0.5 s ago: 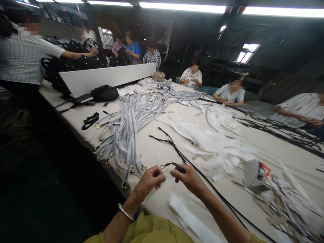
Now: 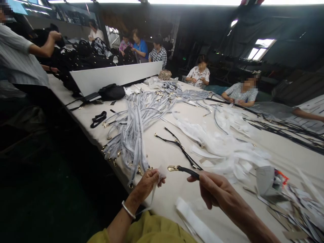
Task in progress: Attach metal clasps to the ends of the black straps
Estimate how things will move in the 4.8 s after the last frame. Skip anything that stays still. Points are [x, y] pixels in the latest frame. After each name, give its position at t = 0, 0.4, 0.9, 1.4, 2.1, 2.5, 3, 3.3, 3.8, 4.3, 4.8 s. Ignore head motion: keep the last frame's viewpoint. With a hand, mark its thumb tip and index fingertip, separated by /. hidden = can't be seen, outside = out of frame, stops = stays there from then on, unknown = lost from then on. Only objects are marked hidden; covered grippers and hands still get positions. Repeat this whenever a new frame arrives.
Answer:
black strap with gold clasps: [194, 175] [186, 179] [209, 212] [213, 213] [215, 214] [235, 219] [242, 231] [233, 225] [204, 240] [235, 225] outside
translucent white sleeve: [156, 187] [157, 186] [155, 187] [155, 191] [162, 196] [173, 187] [175, 183] [176, 188] [177, 197] [179, 190] [175, 189]
left hand: [160, 173]/[164, 179] [161, 178]/[165, 185] [163, 180]/[166, 185] [162, 182]/[168, 190] [171, 188]/[174, 193] [179, 192]/[178, 182] [176, 186]/[171, 189] [172, 189]/[173, 193] [175, 186]/[179, 185] [175, 191]/[181, 189] [175, 187]/[177, 192]
right hand: [200, 174]/[189, 183] [191, 178]/[182, 189] [183, 181]/[179, 197] [191, 188]/[194, 205] [190, 191]/[193, 200] [178, 193]/[176, 197] [179, 201]/[173, 200] [180, 191]/[177, 192] [186, 191]/[182, 197] [186, 190]/[186, 195] [186, 191]/[184, 198]

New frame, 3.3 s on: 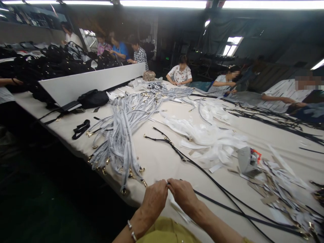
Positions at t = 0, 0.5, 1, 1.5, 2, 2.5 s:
black strap with gold clasps: [218, 204] [194, 224] [219, 203] [199, 234] [207, 204] [180, 217]
translucent white sleeve: [166, 183] [167, 191] [169, 184] [165, 184] [162, 184] [158, 184]
left hand: [163, 185]/[165, 189] [164, 181]/[168, 179] [166, 185]/[171, 183] [165, 182]/[167, 186] [165, 187]/[169, 188] [158, 192]/[161, 190]
right hand: [171, 185]/[168, 186] [175, 184]/[172, 190] [175, 183]/[176, 188] [174, 183]/[174, 190] [178, 203]/[178, 206] [170, 198]/[165, 206]

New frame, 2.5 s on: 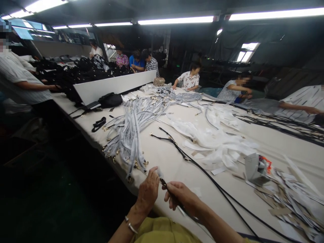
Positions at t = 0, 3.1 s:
black strap with gold clasps: [175, 201] [115, 162]
translucent white sleeve: [157, 172] [123, 196]
left hand: [157, 178]/[160, 177] [113, 167]/[119, 156]
right hand: [167, 183]/[162, 191] [105, 144]/[95, 123]

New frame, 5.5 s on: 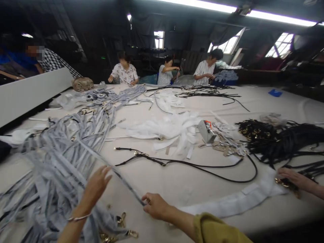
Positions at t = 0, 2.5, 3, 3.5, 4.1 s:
black strap with gold clasps: [213, 166] [213, 166] [205, 178] [194, 193] [219, 210]

